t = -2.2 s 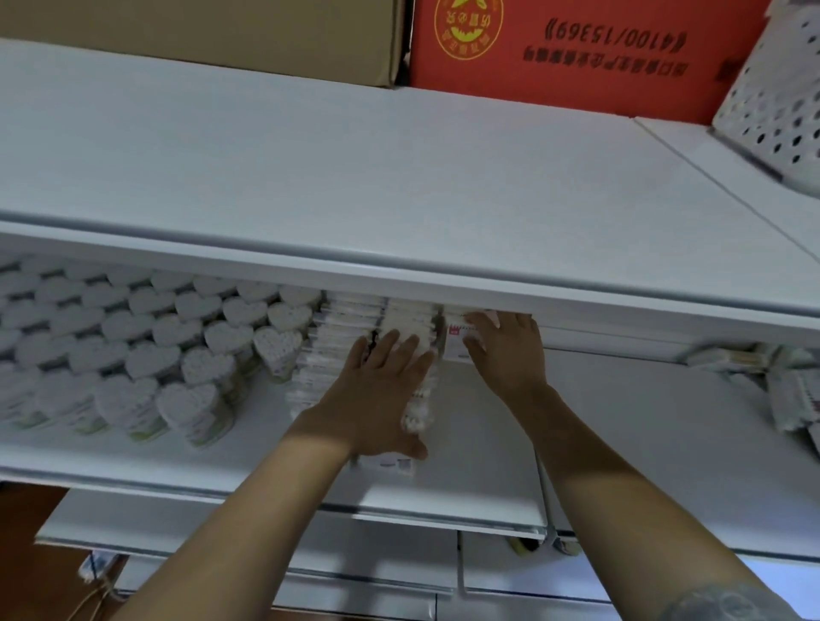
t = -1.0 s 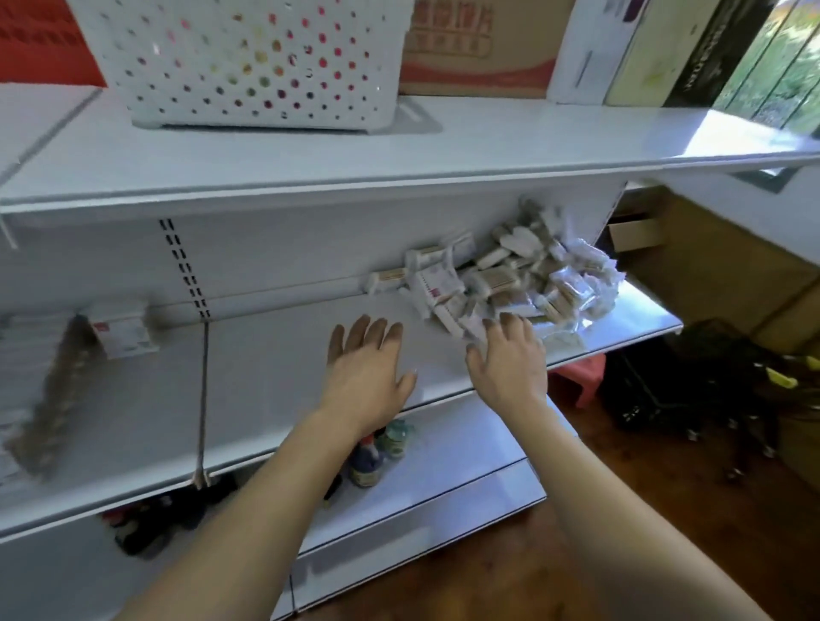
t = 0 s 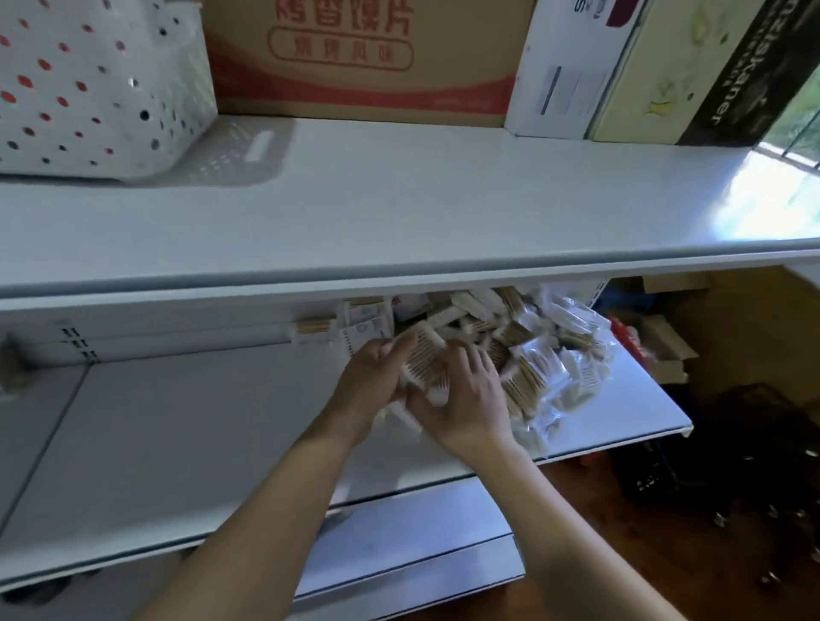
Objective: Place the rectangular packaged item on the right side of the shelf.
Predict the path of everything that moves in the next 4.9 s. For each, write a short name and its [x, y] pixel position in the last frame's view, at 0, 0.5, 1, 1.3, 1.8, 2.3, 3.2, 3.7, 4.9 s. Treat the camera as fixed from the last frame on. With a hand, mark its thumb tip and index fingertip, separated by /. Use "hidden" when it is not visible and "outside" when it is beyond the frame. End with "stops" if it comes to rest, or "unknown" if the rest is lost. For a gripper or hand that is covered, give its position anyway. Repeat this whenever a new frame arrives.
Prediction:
bunch of cotton swab packs: [423, 356] [371, 381] [335, 380] [284, 388] [268, 400] [266, 402] outside outside outside
cotton swab pack with red logo: hidden hidden hidden hidden hidden hidden [40, 481] outside hidden
left hand: [416, 333]/[415, 356] [365, 377]/[371, 367] [330, 362]/[334, 362] [276, 371]/[271, 368] [260, 360]/[285, 362] [252, 388]/[221, 360] outside outside outside
right hand: [413, 383]/[439, 369] [444, 383]/[440, 365] [375, 383]/[363, 361] [351, 366]/[381, 333] [287, 421]/[285, 374] [375, 329]/[368, 292] [64, 466]/[43, 420] outside outside

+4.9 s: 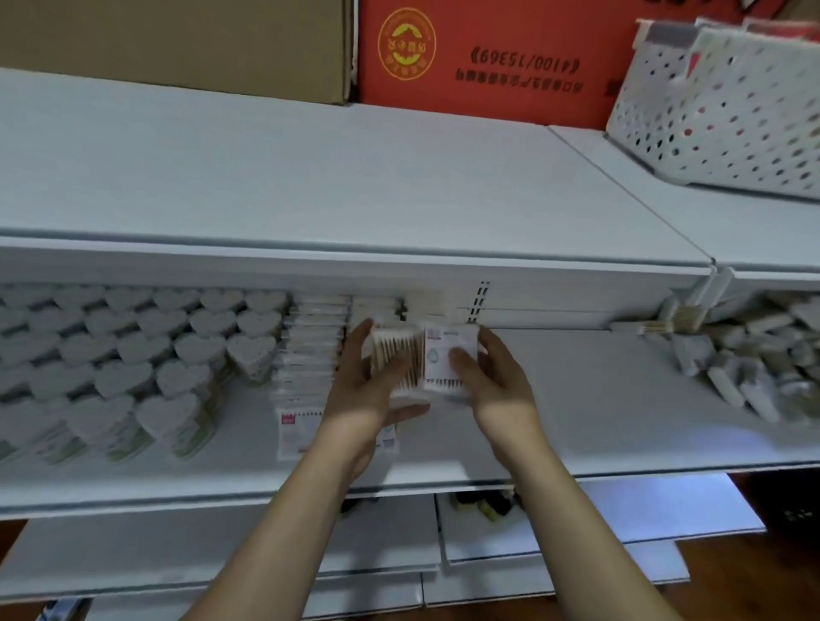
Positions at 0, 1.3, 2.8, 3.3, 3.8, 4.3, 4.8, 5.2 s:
bunch of cotton swab packs: [395, 359] [388, 351] [423, 337] [384, 348] [385, 353] [449, 377] [451, 383] [428, 378]
cotton swab pack with red logo: [450, 357] [426, 353] hidden hidden hidden hidden hidden hidden
cotton swab pack with red logo: hidden hidden [461, 360] [440, 357] [430, 363] hidden hidden hidden
left hand: [405, 351]/[375, 318] [381, 335]/[363, 309] [441, 349]/[425, 335] [368, 347]/[359, 342] [367, 356]/[371, 346] [415, 371]/[443, 335] [422, 377]/[419, 324] [413, 435]/[395, 346]
right hand: [455, 351]/[458, 330] [437, 345]/[432, 331] [473, 366]/[486, 352] [456, 352]/[445, 331] [439, 346]/[440, 322] [470, 370]/[471, 340] [469, 381]/[465, 355] [444, 387]/[436, 354]

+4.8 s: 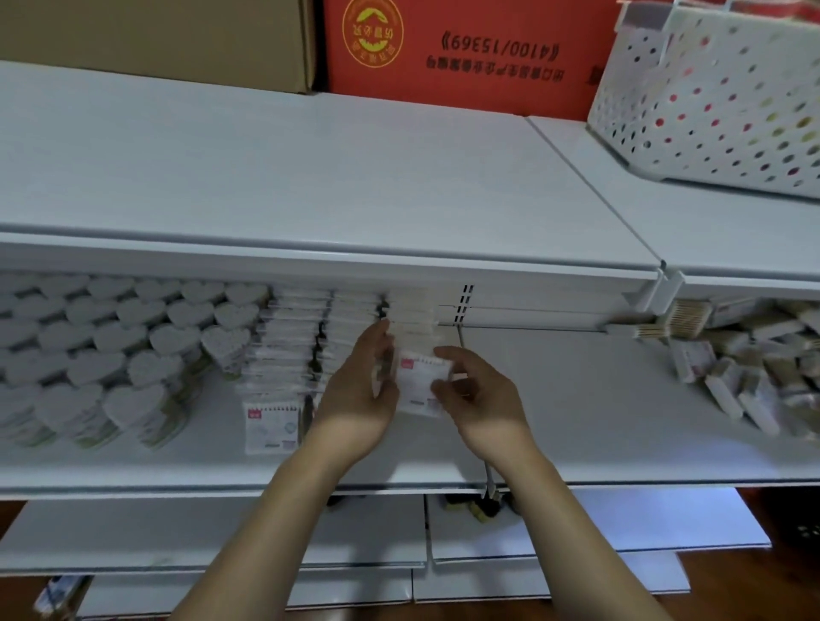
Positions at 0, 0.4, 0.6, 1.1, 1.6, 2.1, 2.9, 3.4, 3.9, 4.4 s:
bunch of cotton swab packs: [420, 383] [405, 377] stops
left hand: [390, 376]/[390, 322] [382, 434]/[368, 343] [367, 413]/[367, 342] [440, 396]/[420, 329] [701, 466]/[681, 394] outside outside outside outside outside
right hand: [440, 381]/[436, 354] [421, 386]/[413, 352] [417, 395]/[418, 352] [452, 399]/[470, 354] [735, 480]/[754, 442] outside outside outside outside outside

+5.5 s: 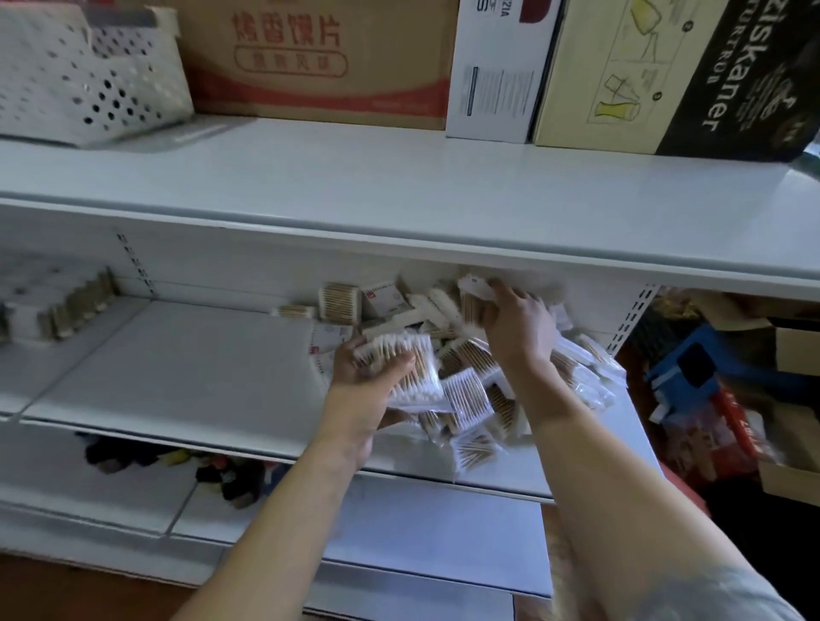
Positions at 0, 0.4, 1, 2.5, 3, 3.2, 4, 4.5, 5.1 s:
bunch of cotton swab packs: [402, 371] [385, 363] [28, 437] outside outside outside outside outside outside
cotton swab pack with red logo: hidden hidden [76, 405] outside hidden hidden hidden hidden hidden
left hand: [411, 358]/[379, 340] [376, 337]/[360, 337] [5, 386]/[38, 383] outside outside outside outside outside outside
right hand: [494, 308]/[491, 281] [417, 401]/[415, 364] [103, 389]/[94, 380] outside outside outside outside [3, 344]/[16, 320] outside

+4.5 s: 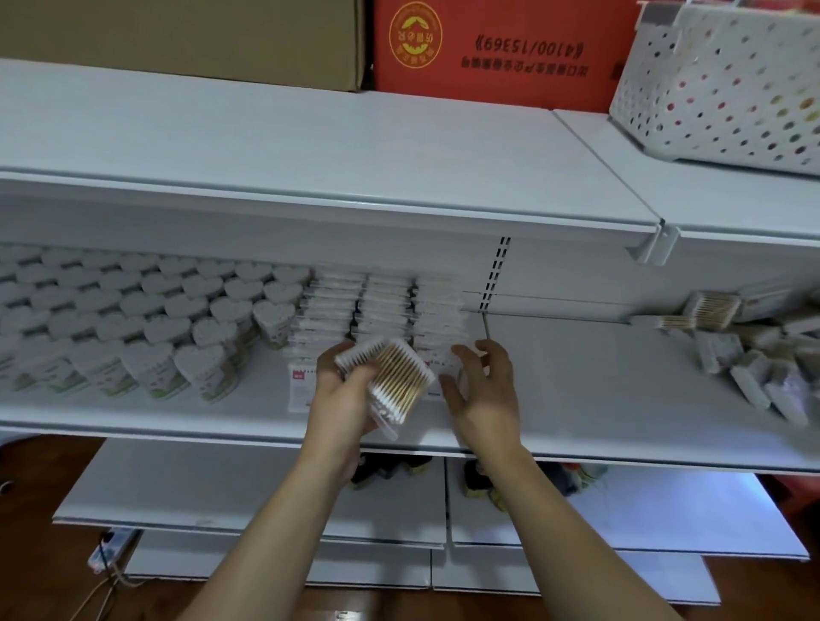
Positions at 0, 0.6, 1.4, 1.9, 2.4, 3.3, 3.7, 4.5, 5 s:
bunch of cotton swab packs: [392, 380] [426, 372] [407, 365] [363, 389] [378, 391] [471, 394] [514, 363] [479, 305] [482, 304]
cotton swab pack with red logo: hidden [500, 377] [453, 382] [439, 391] stops
left hand: [372, 363]/[364, 341] [425, 351]/[418, 340] [428, 372]/[403, 337] [357, 384]/[347, 371] [366, 383]/[370, 375] [453, 402]/[455, 356] [502, 365]/[503, 325] [487, 355]/[461, 309] [503, 348]/[471, 305]
right hand: [447, 377]/[457, 350] [500, 387]/[511, 369] [468, 394]/[484, 344] [455, 394]/[451, 365] [456, 388]/[466, 356] [486, 414]/[510, 355] [522, 372]/[525, 324] [492, 312]/[488, 289] [511, 327]/[512, 299]

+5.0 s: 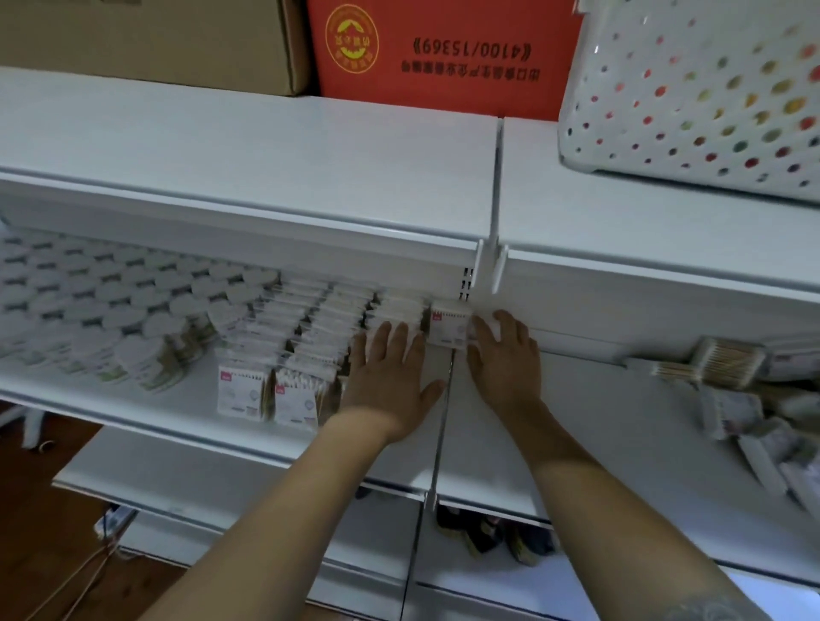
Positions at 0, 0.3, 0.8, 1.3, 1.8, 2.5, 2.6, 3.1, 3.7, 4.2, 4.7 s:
bunch of cotton swab packs: hidden hidden hidden outside outside outside outside outside outside outside [543, 501]
cotton swab pack with red logo: hidden hidden hidden hidden hidden hidden hidden hidden outside outside [634, 465]
left hand: [441, 375]/[418, 325] [530, 408]/[501, 359] [746, 517]/[719, 444] outside outside outside outside outside outside outside/[802, 445] [559, 481]/[518, 465]
right hand: [475, 353]/[480, 324] [579, 408]/[584, 387] outside outside outside outside outside outside outside outside [647, 487]/[639, 451]

